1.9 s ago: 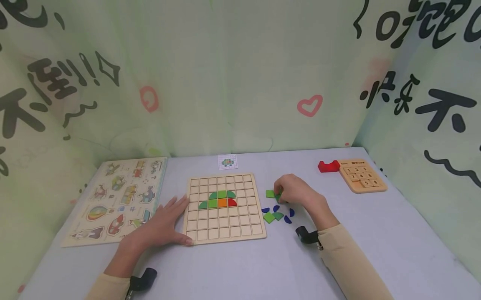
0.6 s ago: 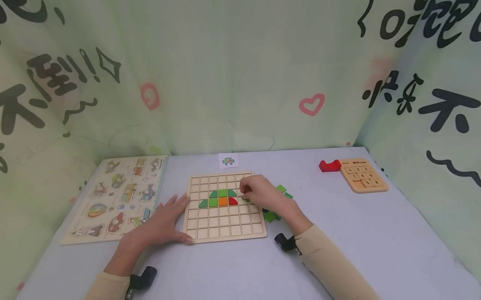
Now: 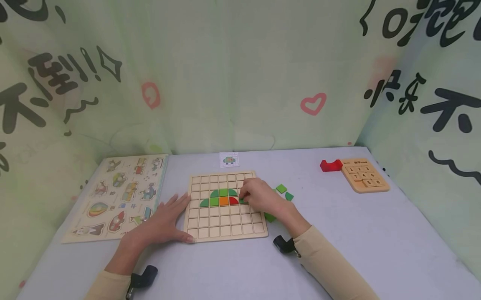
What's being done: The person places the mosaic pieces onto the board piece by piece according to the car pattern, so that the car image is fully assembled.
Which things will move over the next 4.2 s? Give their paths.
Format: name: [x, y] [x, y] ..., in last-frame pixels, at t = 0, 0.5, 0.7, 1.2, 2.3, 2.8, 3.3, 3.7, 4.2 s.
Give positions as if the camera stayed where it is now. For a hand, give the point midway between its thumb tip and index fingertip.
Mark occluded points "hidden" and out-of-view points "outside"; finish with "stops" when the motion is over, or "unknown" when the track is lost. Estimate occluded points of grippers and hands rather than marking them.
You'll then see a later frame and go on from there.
dark green quarter-circle tile: [289, 197] [289, 196] [289, 196] [289, 195] [264, 199] [220, 206] [203, 213] stops
right hand: [248, 198] [265, 189] [274, 189] [292, 195] [267, 196] [225, 204] [209, 211] stops

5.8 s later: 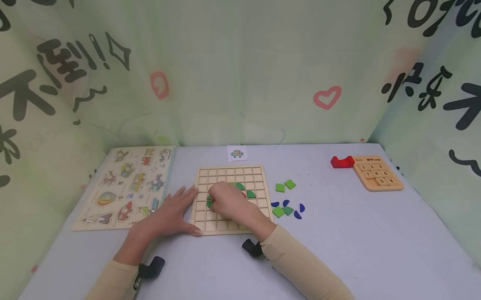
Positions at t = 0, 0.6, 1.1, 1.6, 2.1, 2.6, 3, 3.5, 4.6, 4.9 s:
light green square tile: [280, 187] [280, 187] [280, 187] [280, 187] [280, 186] [275, 186] [255, 190] [230, 198] [221, 204] [221, 204]
right hand: [223, 205] [227, 205] [235, 193] [267, 183] [283, 185] [280, 184] [264, 187] [238, 195] [235, 200] [246, 196]

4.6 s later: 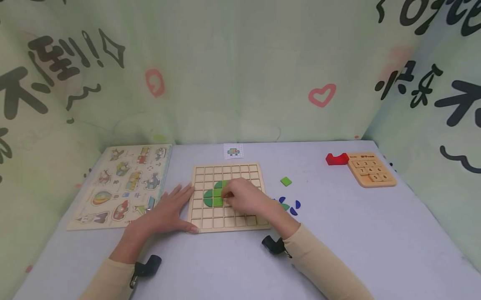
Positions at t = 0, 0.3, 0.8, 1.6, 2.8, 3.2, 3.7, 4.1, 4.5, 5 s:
light green square tile: [274, 209] [274, 209] [274, 209] [271, 202] [270, 198] [247, 193] [229, 200] stops
right hand: [231, 198] [243, 194] [266, 194] [278, 202] [273, 195] [251, 191] [235, 197] [236, 199] [247, 198] [274, 180]

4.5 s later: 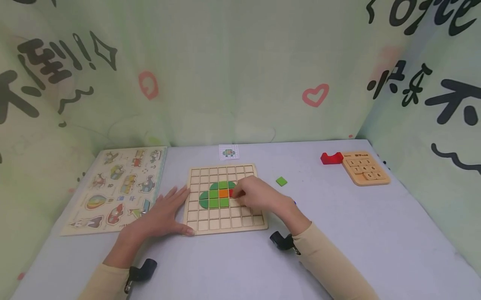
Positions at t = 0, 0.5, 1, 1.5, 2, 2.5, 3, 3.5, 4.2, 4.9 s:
light green square tile: [281, 181] [281, 181] [280, 181] [280, 182] [263, 185] [244, 194] [234, 200] stops
right hand: [242, 199] [269, 181] [285, 177] [285, 182] [271, 183] [251, 191] [242, 196] [242, 197] [264, 187] [284, 205]

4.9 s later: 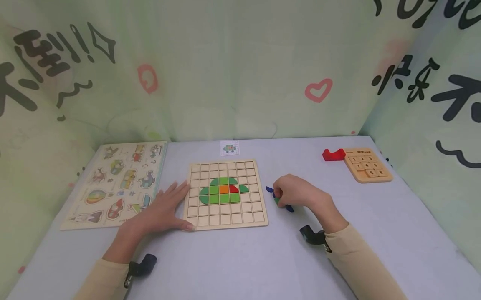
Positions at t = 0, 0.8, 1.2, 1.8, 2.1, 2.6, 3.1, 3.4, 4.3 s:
dark green quarter-circle tile: [278, 201] [266, 194] [248, 194] [244, 197] stops
right hand: [285, 202] [270, 194] [254, 192] [251, 195] [251, 196] [251, 196] [259, 187] [272, 183] [273, 191]

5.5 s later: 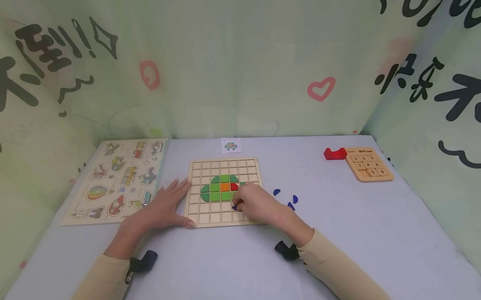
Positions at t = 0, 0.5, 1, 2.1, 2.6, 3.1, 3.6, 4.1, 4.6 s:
blue semicircle tile: [277, 192] [276, 192] [275, 192] [247, 196] [235, 202] stops
right hand: [242, 205] [258, 195] [278, 188] [256, 195] [243, 199] [242, 201] [256, 195] [281, 195] [295, 206]

